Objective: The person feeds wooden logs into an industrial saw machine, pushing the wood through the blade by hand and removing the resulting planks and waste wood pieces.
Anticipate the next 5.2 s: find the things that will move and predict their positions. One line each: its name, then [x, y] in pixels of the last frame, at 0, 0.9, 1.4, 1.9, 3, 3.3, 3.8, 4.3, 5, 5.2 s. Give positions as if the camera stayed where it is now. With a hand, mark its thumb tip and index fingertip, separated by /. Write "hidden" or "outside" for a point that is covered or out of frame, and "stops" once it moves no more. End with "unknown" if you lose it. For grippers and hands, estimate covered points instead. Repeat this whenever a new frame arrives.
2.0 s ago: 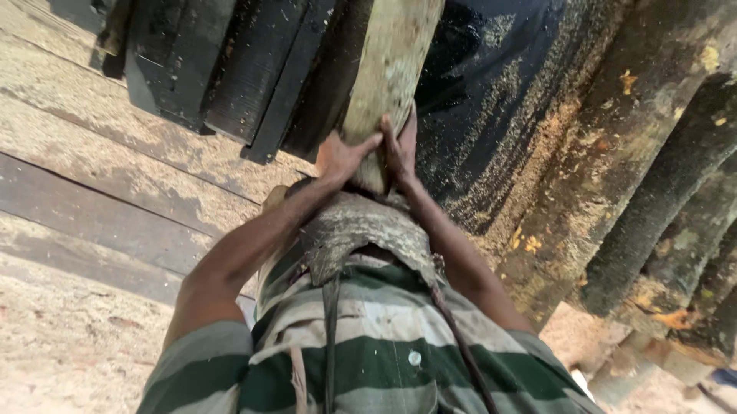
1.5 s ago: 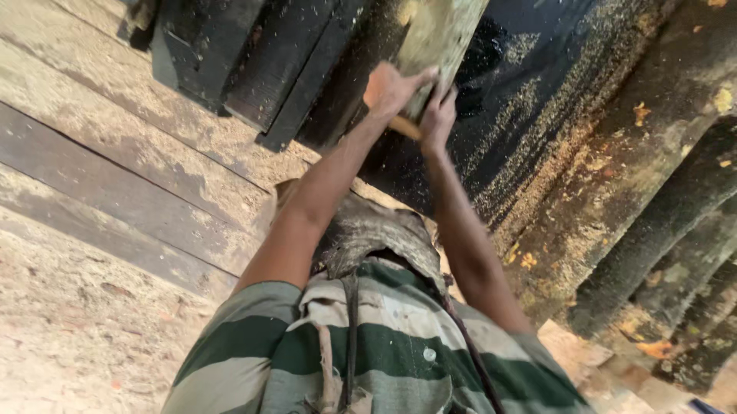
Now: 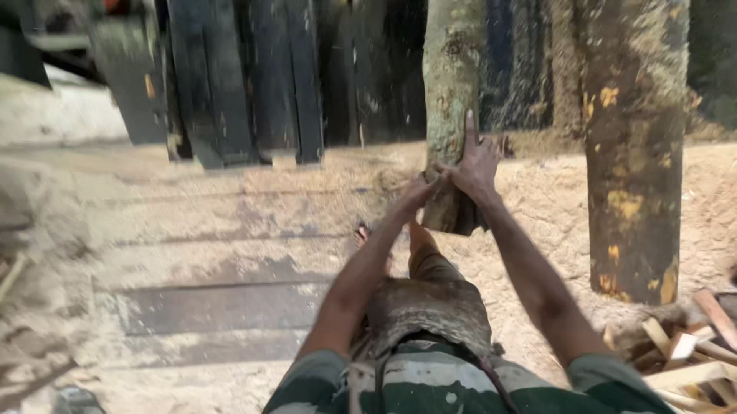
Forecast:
slender pale greenish log: [454, 98] [413, 174] [405, 168] [410, 155] [420, 59] [420, 36] hidden hidden hidden [414, 32]
left hand: [443, 183]/[427, 171] [417, 298]/[392, 267] [420, 320]/[381, 270] [418, 295]/[380, 249] [432, 121]/[388, 104] [430, 54]/[384, 45] [383, 198]/[379, 192] [301, 297]/[308, 292] [295, 245]/[295, 241] [322, 217]/[325, 212]
right hand: [436, 166]/[474, 111] [416, 224]/[434, 196] [409, 221]/[431, 192] [411, 196]/[432, 175] [426, 43]/[443, 33] [441, 28]/[455, 14] unknown

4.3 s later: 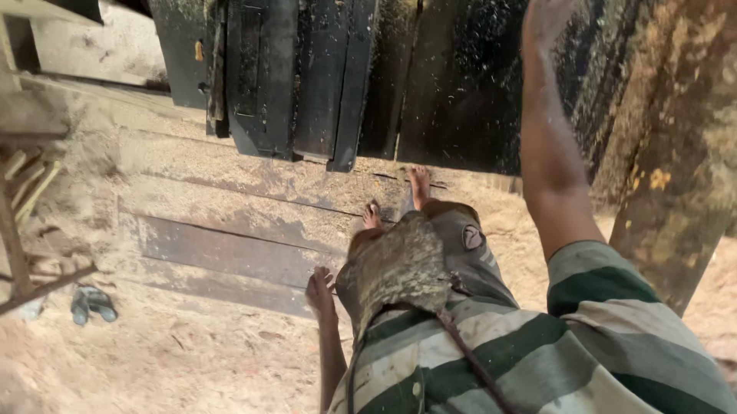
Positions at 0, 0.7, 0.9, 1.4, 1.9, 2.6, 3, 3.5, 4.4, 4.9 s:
slender pale greenish log: hidden hidden [467, 15] [432, 143] [388, 163] [353, 89] [325, 22] outside hidden hidden
left hand: [316, 273]/[323, 269] [316, 221]/[316, 218] [346, 197]/[350, 193] [386, 202]/[403, 208] [346, 253]/[373, 255] [317, 195]/[315, 185] [282, 130]/[280, 108] [260, 12]/outside [350, 84]/[354, 85] [475, 151]/[458, 142]
right hand: outside [508, 14]/[523, 1] [482, 10]/outside [401, 183]/[442, 159] [351, 230]/[403, 198] [324, 168]/[381, 129] [291, 98]/[354, 72] [332, 44]/[364, 24] [523, 190]/[533, 189] [558, 177]/[548, 171]

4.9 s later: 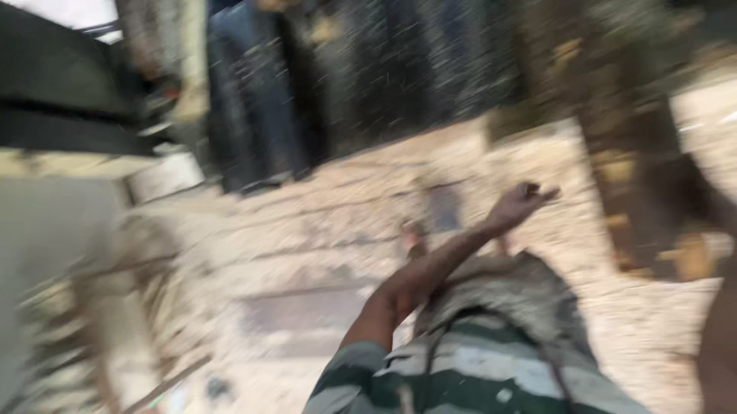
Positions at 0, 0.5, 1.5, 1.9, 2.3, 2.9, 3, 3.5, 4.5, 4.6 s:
thick dark log with orange patches: [622, 132] [652, 85] [471, 95] [488, 94] [518, 113] [492, 174] [494, 191] [462, 200] [459, 214] [462, 213]
left hand: [553, 197]/[532, 188] [705, 187]/[609, 184] [457, 217]/[459, 215] [471, 211]/[513, 206] [490, 209]/[508, 209] [444, 245]/[481, 240] [443, 267]/[477, 262] [441, 308]/[461, 307] [443, 304]/[472, 307] [442, 300]/[478, 302]
right hand: [671, 203]/[655, 195] [727, 170]/[681, 168] [520, 204]/[513, 197] [522, 209]/[500, 211] [545, 198]/[520, 198] [496, 237]/[480, 232] [497, 265]/[481, 257] [495, 309]/[476, 297] [472, 304]/[465, 301] [473, 299]/[466, 296]

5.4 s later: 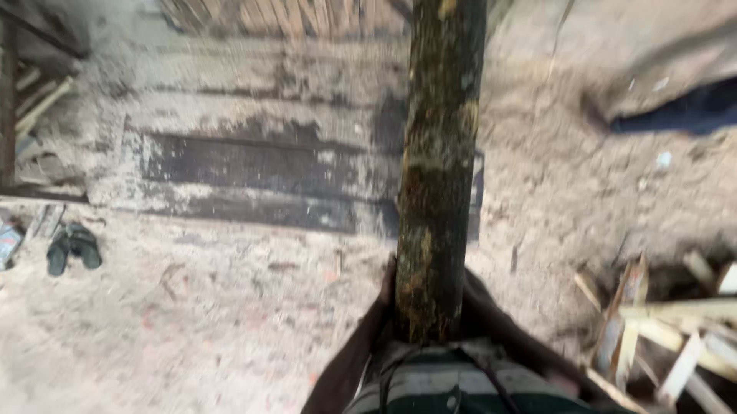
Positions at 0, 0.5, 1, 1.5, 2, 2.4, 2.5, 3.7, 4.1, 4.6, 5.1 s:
thick dark log with orange patches: [439, 167] [434, 153] [443, 139] [447, 138] [447, 131] [447, 125] [454, 123] [451, 101] [457, 97] [460, 87] [494, 2]
left hand: [389, 253]/[407, 248] [394, 243]/[427, 244] [399, 235]/[426, 239] [402, 231]/[427, 234] [401, 225]/[408, 224] [400, 218]/[407, 215] [398, 212]/[422, 206] [389, 184]/[414, 175] [395, 168]/[415, 159] [398, 154]/[432, 143] [412, 94]/[450, 85]
right hand: [448, 279]/[438, 265] [445, 247]/[428, 242] [447, 234]/[428, 231] [457, 230]/[436, 226] [458, 225]/[436, 222] [458, 219]/[434, 216] [458, 216]/[435, 213] [438, 181]/[414, 179] [483, 161]/[460, 154] [452, 170]/[494, 118] [474, 90]/[524, 30]

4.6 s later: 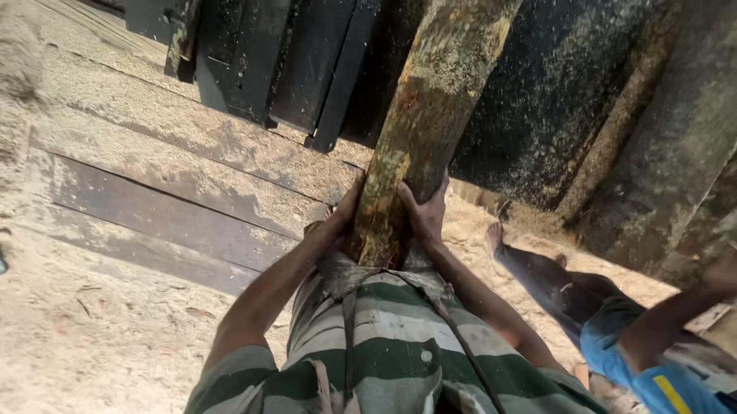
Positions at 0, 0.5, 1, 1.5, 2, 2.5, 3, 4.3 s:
thick dark log with orange patches: [426, 121] [463, 72] [487, 8] outside outside outside outside [505, 195]
left hand: [357, 167]/[385, 172] [385, 122]/[412, 131] [420, 105]/[397, 117] [425, 21]/[418, 46] [437, 3]/[430, 15] [394, 152]/[390, 153] [318, 252]/[324, 258] [401, 242]/[388, 239]
right hand: [401, 183]/[441, 159] [434, 127]/[475, 106] [466, 57]/[500, 44] outside outside outside outside [440, 285]/[484, 273]

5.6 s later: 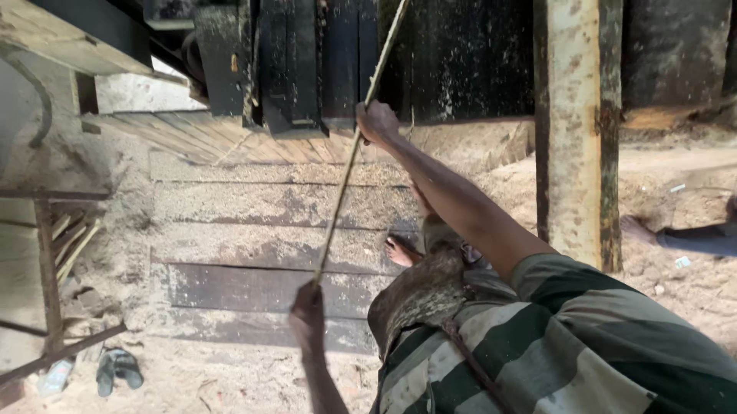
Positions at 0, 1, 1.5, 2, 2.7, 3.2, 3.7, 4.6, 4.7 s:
thin bark offcut strip: [359, 136] [267, 7] hidden hidden hidden hidden hidden hidden hidden
sawn slab with bark on one side: hidden outside [467, 67] [437, 156] [432, 113] [428, 101] [450, 91] [492, 75] [480, 75]
left hand: [317, 285]/[316, 283] [237, 42]/[255, 56] [387, 208]/[385, 202] [432, 259]/[428, 251] [430, 185]/[432, 192] [410, 212]/[415, 222] [364, 187]/[374, 183] [409, 214]/[412, 221] [413, 207]/[417, 212]
right hand: [362, 106]/[365, 122] [449, 125]/[449, 126] [429, 115]/[483, 83] [442, 224]/[459, 196] [439, 145]/[450, 126] [436, 88]/[447, 70] unknown

